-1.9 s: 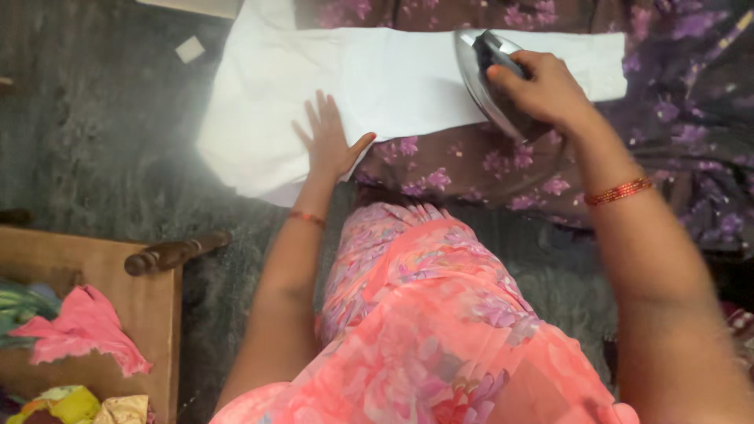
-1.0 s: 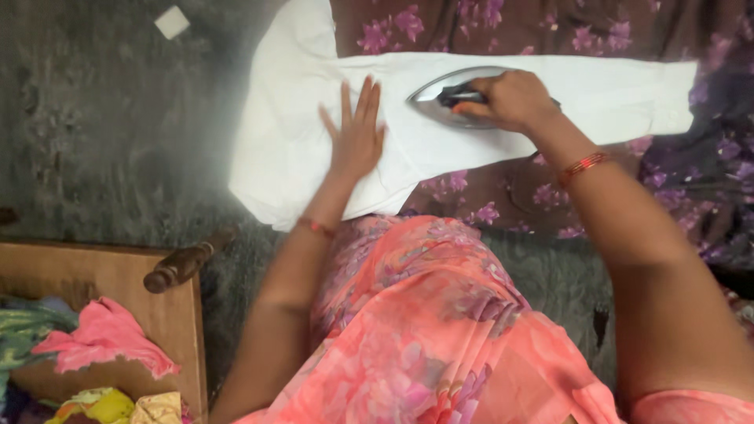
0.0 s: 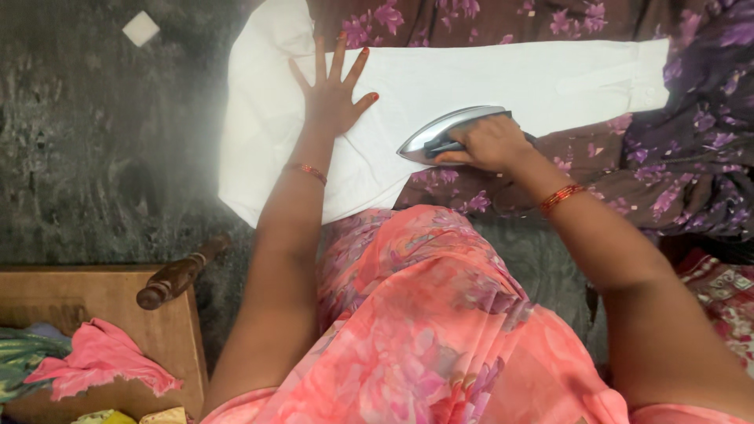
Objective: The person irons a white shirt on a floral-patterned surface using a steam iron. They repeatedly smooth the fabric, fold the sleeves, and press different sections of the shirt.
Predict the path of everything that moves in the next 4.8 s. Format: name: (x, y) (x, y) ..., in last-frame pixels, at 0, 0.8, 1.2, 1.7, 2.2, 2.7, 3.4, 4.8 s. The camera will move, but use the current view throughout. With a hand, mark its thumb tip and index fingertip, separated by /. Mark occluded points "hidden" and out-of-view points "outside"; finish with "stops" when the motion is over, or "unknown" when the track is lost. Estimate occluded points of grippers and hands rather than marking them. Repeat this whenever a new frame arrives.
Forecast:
white shirt: (371, 118) (377, 114) (380, 114) (375, 137) (371, 132) (339, 86) (265, 117) (245, 93)
steam iron with black handle: (459, 137) (463, 110) (503, 97) (523, 97) (646, 177) (702, 220) (744, 181) (565, 114)
left hand: (377, 98)/(365, 51) (395, 173)/(363, 89) (395, 173)/(361, 87) (458, 143)/(454, 96) (453, 152)/(447, 106) (486, 123)/(497, 81) (527, 76)/(540, 35) (161, 102)/(171, 80)
right hand: (440, 162)/(457, 145) (438, 120)/(459, 105) (486, 90)/(515, 90) (510, 80)/(533, 90) (700, 185)/(655, 201) outside/(706, 239) outside/(734, 226) (587, 115)/(589, 129)

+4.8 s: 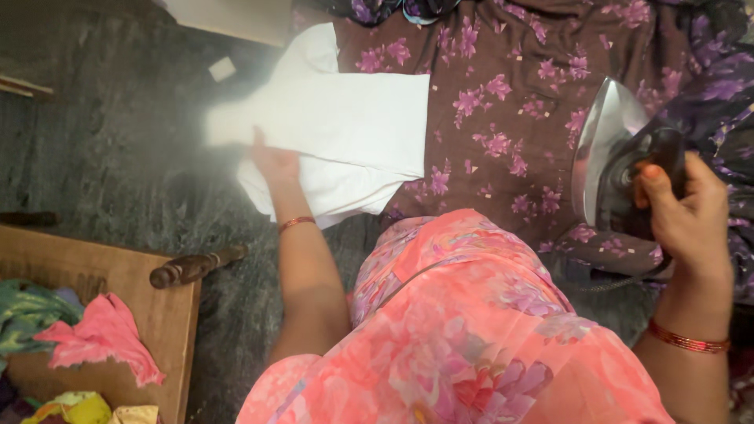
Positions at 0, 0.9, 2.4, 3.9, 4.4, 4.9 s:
white shirt: (324, 130) (380, 176) (440, 148) (475, 124) (431, 148) (464, 215)
steam iron with black handle: (624, 165) outside outside hidden hidden hidden
left hand: (257, 127)/(268, 111) (554, 154)/(539, 169) (594, 210)/(629, 167) (459, 199)/(442, 164) (445, 195)/(425, 180) (422, 166)/(460, 161)
right hand: (646, 166)/(645, 180) outside outside (742, 159)/(699, 142) unknown

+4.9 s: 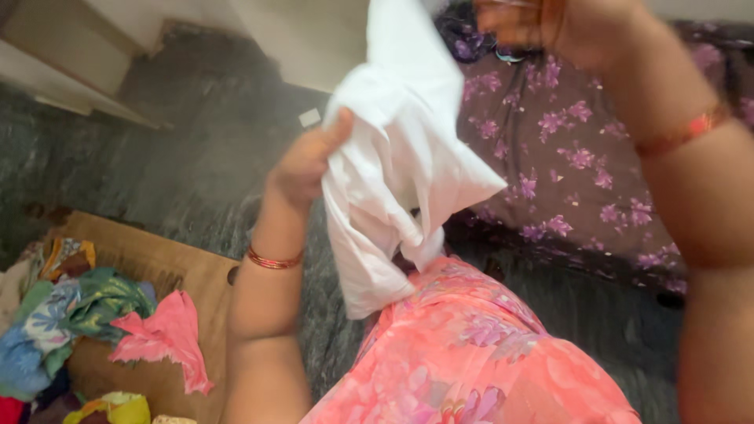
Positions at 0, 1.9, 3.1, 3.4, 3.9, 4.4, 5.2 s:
white shirt: (395, 165) (544, 91) (417, 135) (474, 113) (359, 126) (354, 79) (418, 104)
left hand: (343, 113)/(380, 117) outside (452, 132)/(451, 129) (407, 58)/(408, 53) (247, 27)/(252, 34) (307, 10)/outside (400, 169)/(417, 140)

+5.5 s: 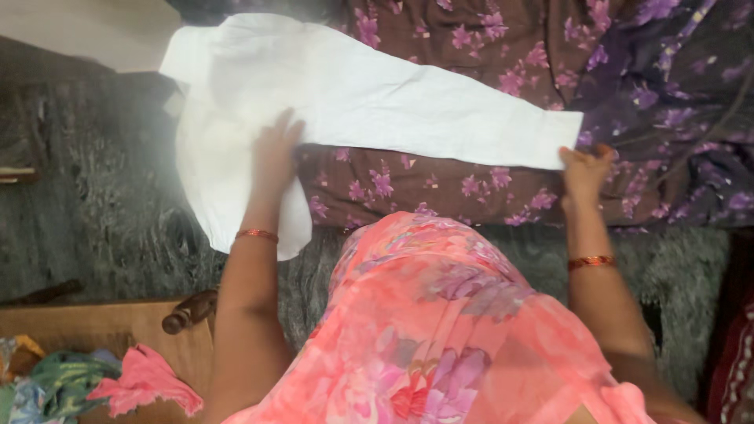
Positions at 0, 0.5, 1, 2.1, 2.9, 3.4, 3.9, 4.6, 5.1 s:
white shirt: (295, 106) (295, 110) (296, 121) (281, 160) (333, 136) (342, 89) (342, 89) (311, 114) (308, 121)
steam iron with black handle: hidden hidden hidden hidden hidden outside outside outside (621, 117)
left hand: (297, 153)/(302, 124) (335, 150)/(337, 139) (360, 153)/(353, 139) (334, 147)/(319, 102) (472, 200)/(481, 161) (641, 165)/(670, 134) (632, 181)/(681, 122) (571, 145)/(585, 105) (328, 168)/(322, 156)
right hand: (561, 150)/(596, 141) (549, 150)/(584, 148) (503, 156)/(530, 138) (484, 189)/(517, 158) (596, 198)/(617, 191) outside outside outside (595, 129)/(611, 101)

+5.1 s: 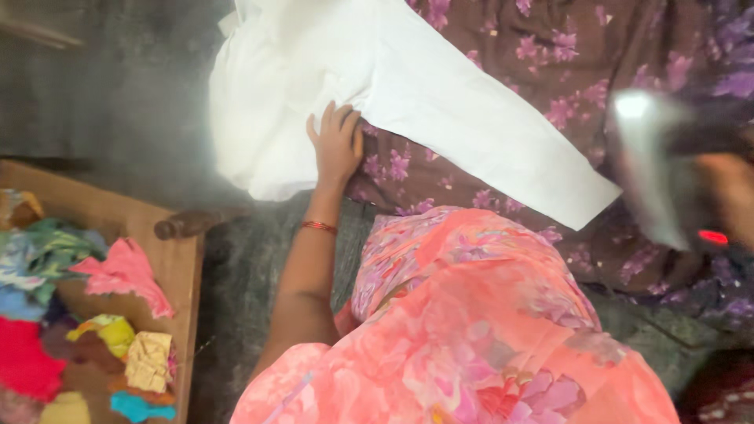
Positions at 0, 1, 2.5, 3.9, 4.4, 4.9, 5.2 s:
white shirt: (348, 77) (417, 98) (405, 108) (418, 103) (415, 117) (410, 113) (412, 124)
steam iron with black handle: (672, 171) (509, 148) (575, 167) (532, 132) (512, 112) (522, 105) (493, 123)
left hand: (359, 125)/(358, 111) (423, 137)/(424, 133) (467, 146)/(466, 106) (449, 138)/(440, 106) (463, 155)/(431, 86) (463, 152)/(425, 84) (460, 163)/(432, 85)
right hand: (669, 162)/(692, 141) (486, 152)/(512, 149) (567, 154)/(593, 160) (526, 116)/(554, 123) (502, 88)/(532, 96) (519, 74)/(540, 86) (488, 96)/(511, 108)

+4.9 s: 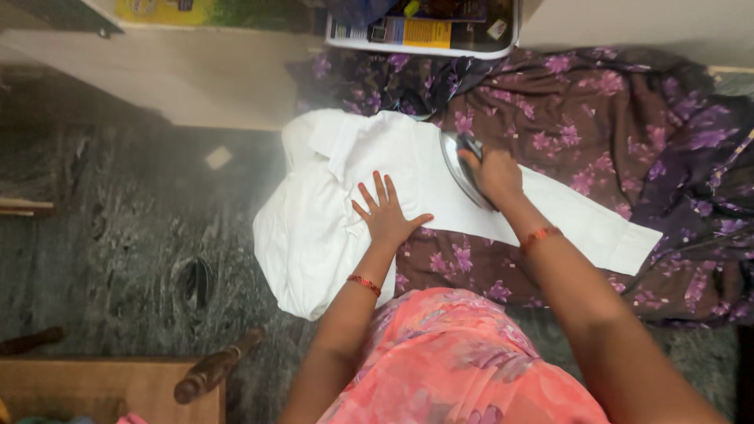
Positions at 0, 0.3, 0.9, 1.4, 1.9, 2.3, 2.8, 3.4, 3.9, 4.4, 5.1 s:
white shirt: (377, 194) (381, 202) (383, 201) (384, 199) (387, 204) (386, 201) (371, 210) (378, 213) (380, 211) (389, 210) (408, 192)
steam iron with black handle: (469, 168) (449, 187) (444, 171) (447, 174) (461, 183) (475, 188) (481, 199) (511, 214) (532, 220) (560, 228) (524, 224)
left hand: (432, 220)/(385, 173) (433, 230)/(391, 172) (431, 231)/(388, 171) (430, 230)/(386, 173) (429, 228)/(385, 173) (428, 226)/(384, 172) (442, 181)/(444, 154) (441, 185)/(440, 156) (440, 186)/(438, 157) (445, 183)/(444, 154) (446, 194)/(440, 170)
right hand: (459, 153)/(478, 157) (440, 174)/(461, 178) (442, 153)/(456, 156) (445, 155)/(458, 160) (461, 163)/(474, 168) (477, 170)/(490, 173) (484, 184)/(497, 187) (515, 201)/(528, 205) (538, 207)/(550, 210) (569, 218)/(579, 217) (512, 230)/(520, 224)

